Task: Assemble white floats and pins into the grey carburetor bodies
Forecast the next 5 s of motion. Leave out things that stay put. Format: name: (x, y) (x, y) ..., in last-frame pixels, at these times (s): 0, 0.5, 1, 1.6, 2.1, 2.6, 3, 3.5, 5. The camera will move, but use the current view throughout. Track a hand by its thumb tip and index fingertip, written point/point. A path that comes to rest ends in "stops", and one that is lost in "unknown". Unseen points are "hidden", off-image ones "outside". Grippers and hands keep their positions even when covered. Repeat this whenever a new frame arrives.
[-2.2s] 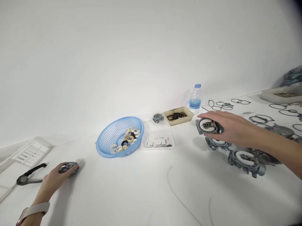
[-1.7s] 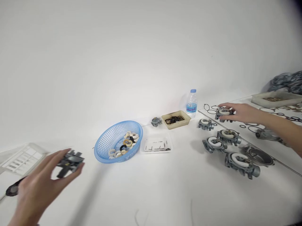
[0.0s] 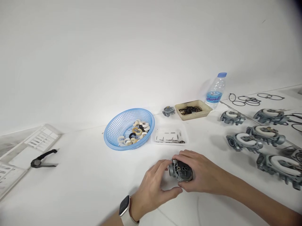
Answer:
grey carburetor body: (181, 171) (183, 172) (187, 175) (185, 176) stops
white horseshoe-shaped float: hidden hidden hidden hidden (122, 130) (184, 165) (181, 173) stops
left hand: (179, 191)/(174, 163) (168, 180)/(170, 157) (187, 190)/(185, 160) (186, 193)/(181, 164) (185, 193)/(179, 163) (182, 192)/(179, 163) (185, 183)/(180, 160) (182, 184)/(184, 165) (190, 188)/(183, 168)
right hand: (184, 183)/(173, 166) (189, 180)/(198, 176) (200, 174)/(212, 177) unknown

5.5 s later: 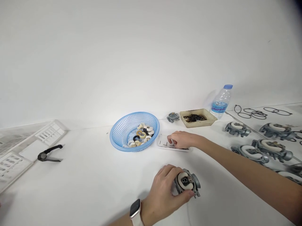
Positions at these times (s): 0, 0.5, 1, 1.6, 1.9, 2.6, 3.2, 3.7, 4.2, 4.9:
small metal pin: hidden hidden (189, 151) (192, 169) (193, 170) (195, 173) (197, 175) (261, 190) (233, 180) (196, 167)
grey carburetor body with fitted white float: (290, 178) (290, 178) (290, 178) (290, 178) (290, 178) (290, 178) (290, 178) (292, 181) (295, 185) (295, 185)
left hand: (191, 194)/(187, 175) (190, 193)/(187, 175) (189, 192)/(187, 173) (190, 190)/(189, 175) stops
right hand: (177, 146)/(171, 144) (171, 147)/(171, 144) (192, 153)/(188, 153) (189, 169)/(187, 168) (189, 170)/(188, 170) (194, 174)/(187, 168) (200, 179)/(188, 167) unknown

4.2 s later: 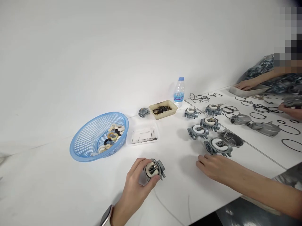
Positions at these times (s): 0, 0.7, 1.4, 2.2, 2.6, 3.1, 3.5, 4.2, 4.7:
small metal pin: (183, 156) (155, 155) (154, 159) (154, 159) (154, 160) stops
right hand: (208, 161)/(203, 167) (159, 156)/(157, 155) (155, 156)/(153, 157) (155, 157)/(154, 157) (154, 159)/(151, 158) (157, 168)/(151, 159) stops

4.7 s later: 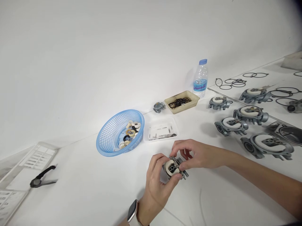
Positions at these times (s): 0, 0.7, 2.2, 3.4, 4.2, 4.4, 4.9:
left hand: (179, 173)/(173, 162) (176, 172)/(172, 164) (179, 176)/(175, 160) (182, 182)/(174, 160) stops
right hand: (180, 171)/(172, 160) (179, 170)/(171, 161) (183, 169)/(176, 165) (185, 170)/(176, 168) stops

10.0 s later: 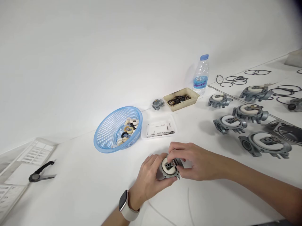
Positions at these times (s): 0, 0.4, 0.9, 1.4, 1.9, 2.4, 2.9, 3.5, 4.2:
right hand: (181, 166)/(170, 166) (181, 166)/(171, 167) (181, 166)/(171, 167) (180, 166)/(170, 167) (181, 166)/(171, 168) (180, 165)/(171, 166) (179, 164)/(168, 164) (178, 163)/(172, 160) (178, 165)/(172, 160)

